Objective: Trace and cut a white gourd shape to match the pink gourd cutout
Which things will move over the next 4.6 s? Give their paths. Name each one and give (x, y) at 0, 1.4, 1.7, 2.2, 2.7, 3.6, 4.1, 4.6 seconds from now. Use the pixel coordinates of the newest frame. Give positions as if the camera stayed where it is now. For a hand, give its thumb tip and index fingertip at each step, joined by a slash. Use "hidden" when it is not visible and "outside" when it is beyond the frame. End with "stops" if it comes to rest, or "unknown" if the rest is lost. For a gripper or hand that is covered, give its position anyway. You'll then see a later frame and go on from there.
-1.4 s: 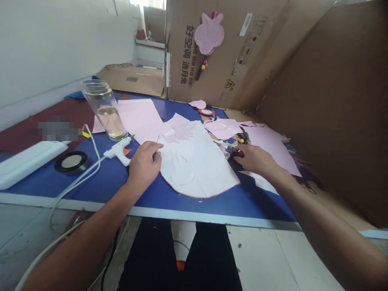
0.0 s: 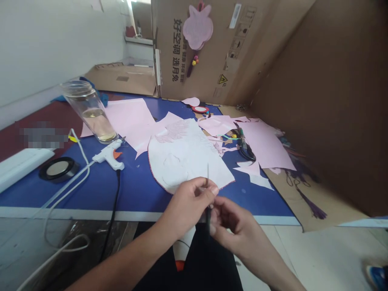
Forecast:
white fabric sheet with red edge: (185, 158) (201, 148) (203, 120) (183, 112) (183, 111) (180, 106) stops
black-handled scissors: (208, 204) (256, 127) (253, 117) (218, 127) (198, 137) (190, 140) (192, 137) (191, 137)
left hand: (220, 186)/(218, 193) (185, 156)/(187, 149) (191, 117)/(188, 105) (186, 116)/(183, 101) (183, 124)/(186, 102) (182, 122)/(190, 106) (185, 126)/(194, 116) (186, 126)/(192, 121)
right hand: (207, 225)/(208, 216) (247, 142)/(251, 135) (243, 125)/(246, 119) (211, 127)/(209, 124) (194, 144)/(193, 143) (188, 144)/(183, 147) (189, 140)/(184, 145) (188, 141)/(184, 146)

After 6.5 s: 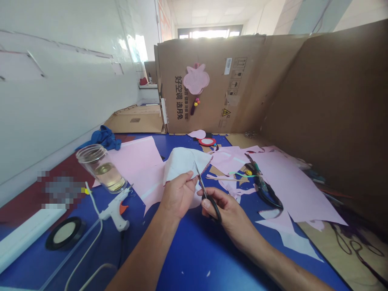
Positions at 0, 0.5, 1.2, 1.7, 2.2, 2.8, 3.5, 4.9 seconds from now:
white fabric sheet with red edge: (186, 163) (185, 165) (185, 165) (186, 165) (186, 165) (187, 166) (187, 166) (192, 167)
black-handled scissors: (204, 192) (204, 190) (205, 190) (206, 191) (205, 191) (206, 191) (206, 191) (211, 187)
left hand: (195, 172)/(191, 157) (200, 175)/(198, 176) (200, 176)/(203, 165) (205, 177)/(205, 181) (205, 179)/(200, 175) (206, 180)/(200, 183) (206, 181)/(198, 180) (210, 187)/(212, 189)
right hand: (200, 201)/(197, 196) (201, 200)/(198, 197) (203, 200)/(198, 197) (204, 199)/(198, 197) (204, 199)/(198, 198) (205, 200)/(198, 198) (204, 200)/(198, 198) (208, 198)/(204, 195)

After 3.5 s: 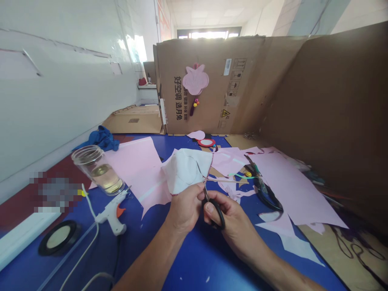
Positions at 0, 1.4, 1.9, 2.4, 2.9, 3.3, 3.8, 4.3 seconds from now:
white fabric sheet with red edge: (186, 168) (192, 169) (192, 169) (193, 169) (193, 169) (195, 168) (194, 168) (188, 169)
black-handled scissors: (206, 194) (211, 190) (212, 190) (213, 190) (215, 189) (217, 188) (216, 188) (211, 192)
left hand: (206, 183)/(198, 182) (210, 190)/(211, 191) unknown
right hand: (204, 204)/(197, 201) (208, 202)/(203, 198) (209, 200)/(204, 196) (209, 200)/(204, 195) (211, 200)/(205, 195) (212, 199)/(206, 193) (213, 198)/(207, 193) (207, 204)/(203, 198)

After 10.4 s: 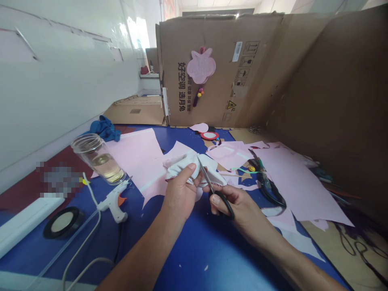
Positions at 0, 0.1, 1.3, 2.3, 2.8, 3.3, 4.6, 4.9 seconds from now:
left hand: (198, 164)/(188, 157) (198, 164)/(189, 157) (195, 163)/(186, 164) (197, 164)/(189, 171) (200, 166)/(192, 168) stops

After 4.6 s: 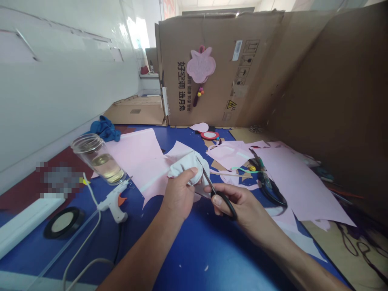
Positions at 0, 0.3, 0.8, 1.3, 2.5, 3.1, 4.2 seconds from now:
left hand: (201, 168)/(192, 167) (199, 168)/(191, 168) (200, 168)/(190, 170) (200, 168)/(191, 168) (202, 168)/(196, 168) (206, 171)/(200, 171) (209, 173)/(202, 173)

